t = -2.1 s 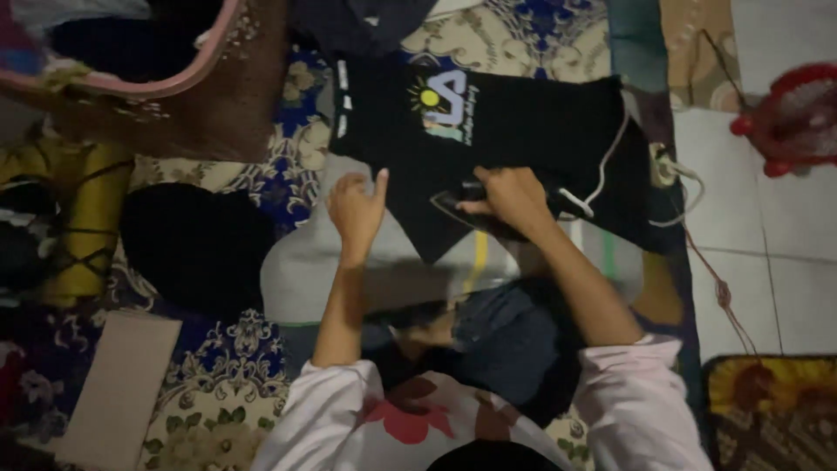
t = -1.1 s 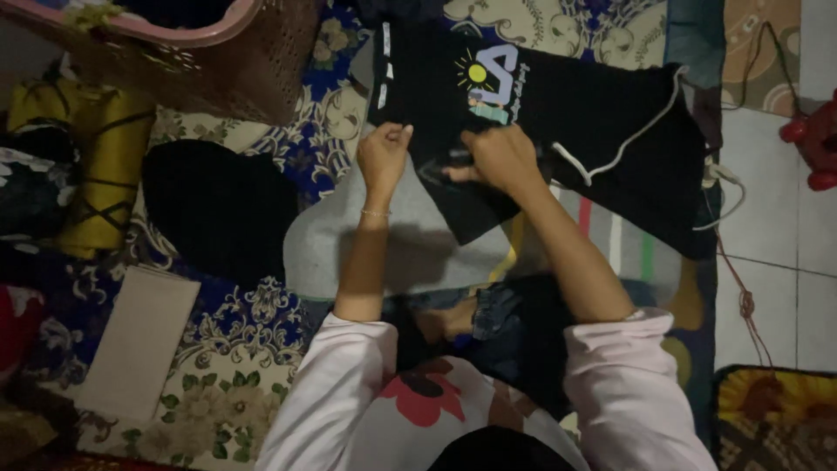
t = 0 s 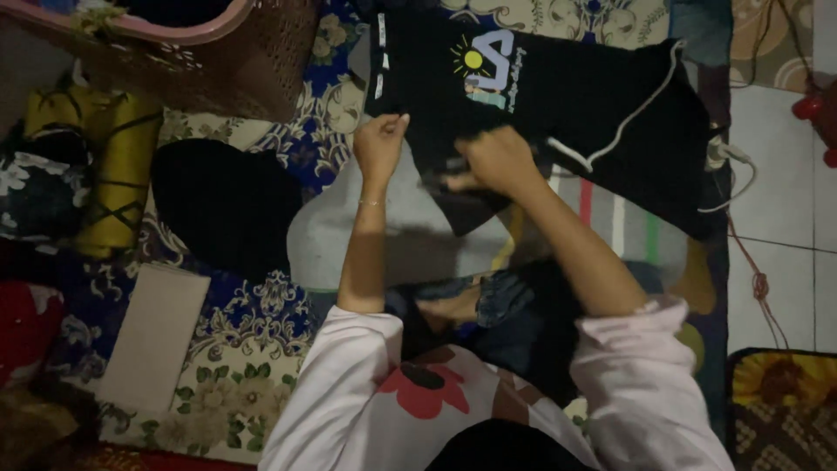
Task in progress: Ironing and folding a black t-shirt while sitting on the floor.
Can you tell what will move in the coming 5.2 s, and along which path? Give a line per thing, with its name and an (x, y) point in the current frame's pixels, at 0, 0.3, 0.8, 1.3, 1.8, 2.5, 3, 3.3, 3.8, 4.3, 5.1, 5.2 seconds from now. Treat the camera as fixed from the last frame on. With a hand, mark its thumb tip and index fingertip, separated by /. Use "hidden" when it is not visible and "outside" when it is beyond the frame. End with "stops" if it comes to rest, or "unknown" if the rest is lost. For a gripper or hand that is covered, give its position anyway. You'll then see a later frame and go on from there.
black t-shirt with FILA print: (526, 111) (526, 111) (530, 109) (524, 110) (526, 109) (526, 107) (524, 110) (519, 110) (536, 111) (544, 105) stops
black clothes iron with white cord: (479, 181) (480, 185) (462, 160) (543, 175) (517, 185) (490, 159) (494, 204) (487, 177) (638, 186) (813, 257) (758, 261) (754, 260)
left hand: (407, 117)/(396, 118) (406, 118)/(396, 120) (404, 115)/(395, 117) (402, 118)/(393, 119) (404, 117)/(394, 116) (398, 113)/(389, 115) (400, 115)/(391, 116) (397, 118)/(388, 121) (497, 147)/(482, 112) (688, 253)/(707, 230) (714, 257)/(725, 238) (711, 257)/(720, 239)
right hand: (444, 186)/(471, 153) (446, 193)/(468, 157) (424, 165)/(452, 132) (508, 165)/(541, 144) (482, 203)/(505, 164) (453, 158)/(488, 134) (463, 210)/(488, 179) (444, 167)/(479, 148) (643, 133)/(661, 147) outside/(817, 285) (744, 259)/(738, 266) (739, 259)/(732, 265)

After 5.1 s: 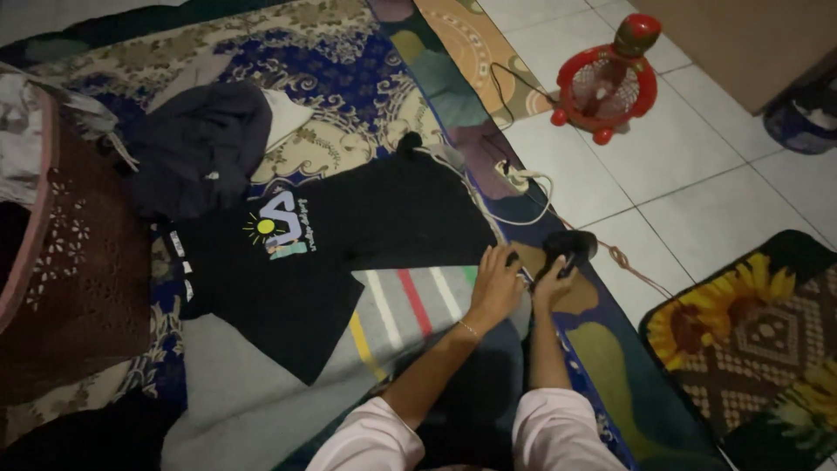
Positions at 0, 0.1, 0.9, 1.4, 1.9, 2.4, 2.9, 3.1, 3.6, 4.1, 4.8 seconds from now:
black t-shirt with FILA print: (333, 233) (333, 233) (333, 233) (333, 233) (323, 255) (331, 283) (319, 298) (324, 290) (346, 269) (351, 279) (344, 279)
black clothes iron with white cord: (566, 253) (563, 253) (550, 261) stops
left hand: (522, 280)/(519, 260) (519, 281)/(517, 263) (462, 247)/(442, 229) (319, 308)/(291, 299) (242, 331)/(216, 338) (211, 418)/(181, 417) outside outside/(179, 459) (154, 249)/(131, 258) (164, 226)/(153, 237) (148, 319)/(119, 325)
right hand: (562, 253)/(567, 257) (558, 256)/(562, 259) (437, 164)/(445, 166) (477, 190)/(481, 181) (482, 252)/(506, 248) (513, 301)/(513, 271) (528, 297)/(532, 288) (541, 295)/(539, 288) (433, 172)/(449, 158) (432, 154)/(448, 147) (487, 202)/(504, 201)

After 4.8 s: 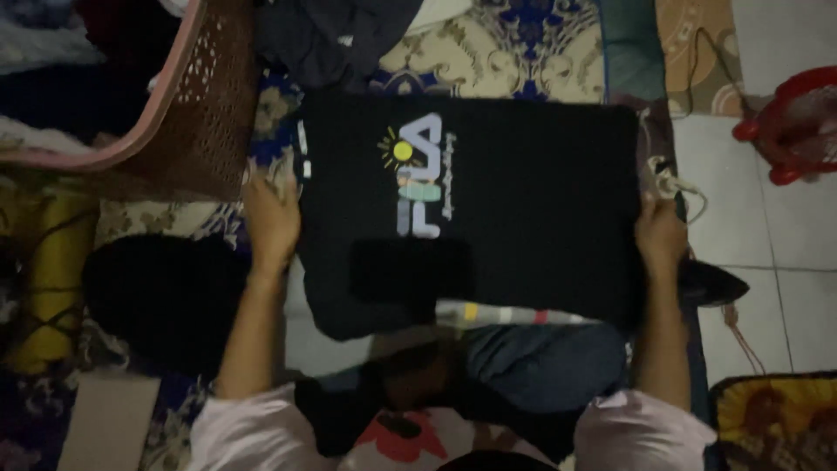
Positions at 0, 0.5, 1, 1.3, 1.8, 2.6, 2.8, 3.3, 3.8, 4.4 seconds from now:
black t-shirt with FILA print: (471, 209) (467, 205) (470, 210) (470, 202) (469, 207) (461, 203) (467, 211) (482, 228) (473, 225) (468, 224)
left hand: (294, 174)/(264, 168) (327, 274)/(321, 289) (326, 296)/(317, 311) (362, 290)/(340, 285) (311, 188)/(282, 183) (308, 94)/(289, 97) (307, 103)/(267, 90) (448, 321)/(446, 302) (414, 323)/(442, 304) (428, 327)/(427, 316)
right hand: (649, 193)/(661, 199) (668, 248)/(682, 257) (668, 252)/(673, 259) (663, 267)/(657, 269) (649, 209)/(647, 201) (634, 116)/(651, 111) (652, 136)/(665, 125) (644, 298)/(647, 300) (653, 302)/(656, 304) (646, 300)/(645, 300)

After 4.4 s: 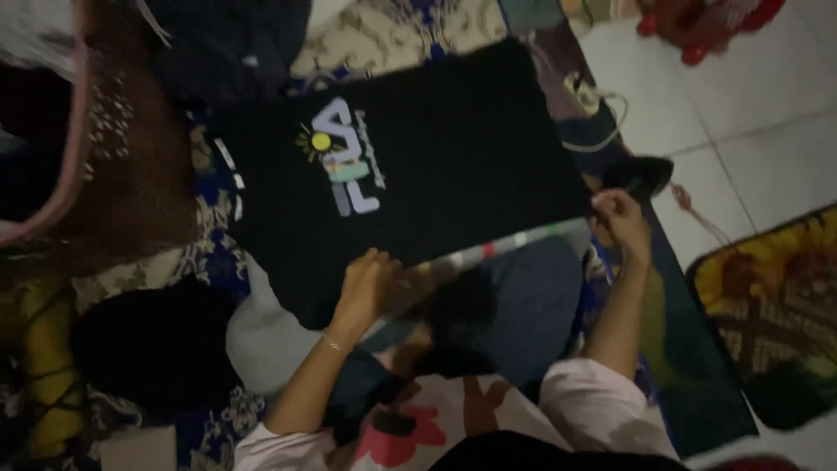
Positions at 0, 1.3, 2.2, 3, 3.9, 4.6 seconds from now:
black t-shirt with FILA print: (399, 167) (388, 174) (391, 175) (402, 151) stops
black clothes iron with white cord: (637, 177) (637, 177) (654, 155) (461, 158) (439, 189) (391, 195)
left hand: (398, 278)/(395, 269) (542, 249)/(544, 203) (535, 251)/(542, 209) (414, 257)/(409, 237) (407, 255)/(409, 245) (410, 251)/(409, 246)
right hand: (596, 198)/(597, 199) (614, 196)/(639, 201) (648, 141)/(655, 143) (455, 173)/(455, 131) (440, 206)/(448, 166) (407, 208)/(419, 170)

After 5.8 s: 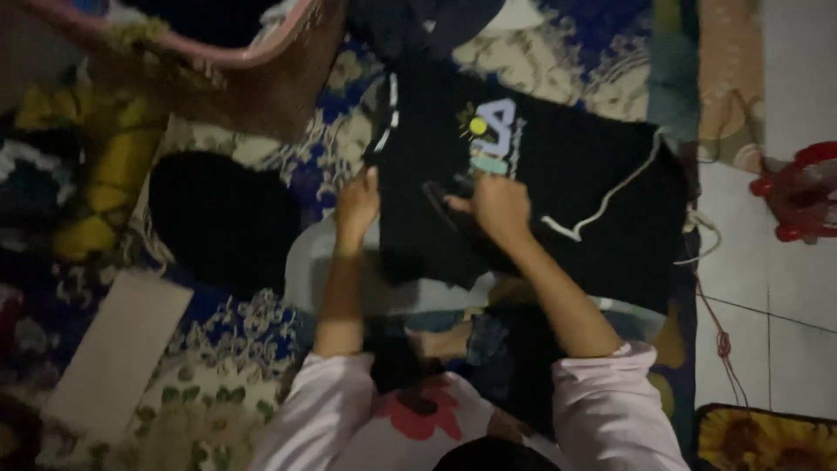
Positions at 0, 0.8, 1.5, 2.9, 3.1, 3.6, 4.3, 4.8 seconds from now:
black clothes iron with white cord: (477, 216) (444, 227) (442, 227) (440, 190) (435, 228) (447, 237) (419, 198) (439, 171)
left hand: (374, 170)/(368, 173) (370, 160)/(368, 179) (365, 149)/(369, 156) (366, 150)/(363, 153) (360, 146)/(356, 148) (362, 139)/(359, 141) (366, 143)/(347, 120) (360, 138)/(337, 116)
right hand: (448, 205)/(480, 186) (414, 224)/(444, 200) (418, 221)/(447, 195) (417, 174)/(449, 162) (409, 210)/(438, 188) (418, 231)/(446, 203) (392, 183)/(420, 167) (412, 158)/(443, 149)

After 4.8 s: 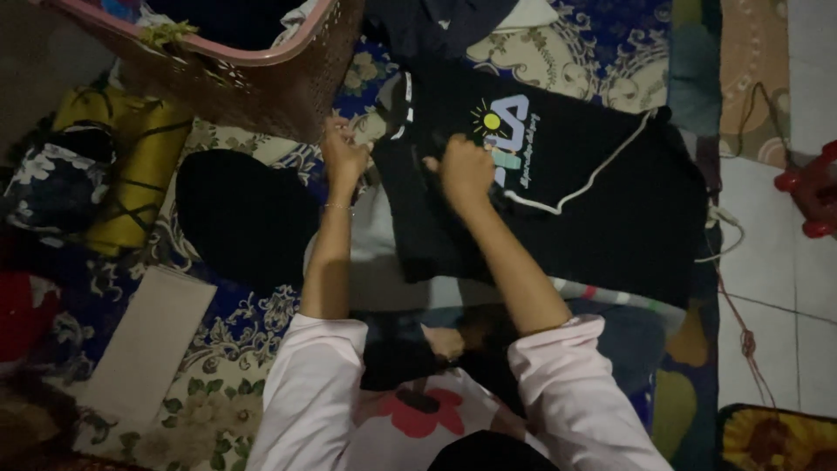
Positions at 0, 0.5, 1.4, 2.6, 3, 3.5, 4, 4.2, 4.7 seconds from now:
black t-shirt with FILA print: (539, 183) (538, 192) (526, 186) (525, 191) (528, 194) (519, 188) (523, 194) (524, 191) (529, 198)
black clothes iron with white cord: (451, 177) (449, 181) (581, 250) (579, 145) (588, 164) (644, 197) (647, 228) (651, 312) (680, 174)
left hand: (369, 144)/(347, 123) (412, 160)/(395, 132) (463, 158)/(462, 130) (463, 156)/(449, 120) (467, 153)/(449, 118) (568, 194)/(571, 152) (567, 206)/(569, 163) stops
right hand: (423, 165)/(454, 154) (427, 175)/(457, 166) (560, 239)/(596, 225) (552, 140)/(590, 123) (554, 163)/(591, 147) (614, 190)/(656, 181) (622, 227)/(659, 209) (630, 312)/(662, 291) (659, 165)/(700, 145)

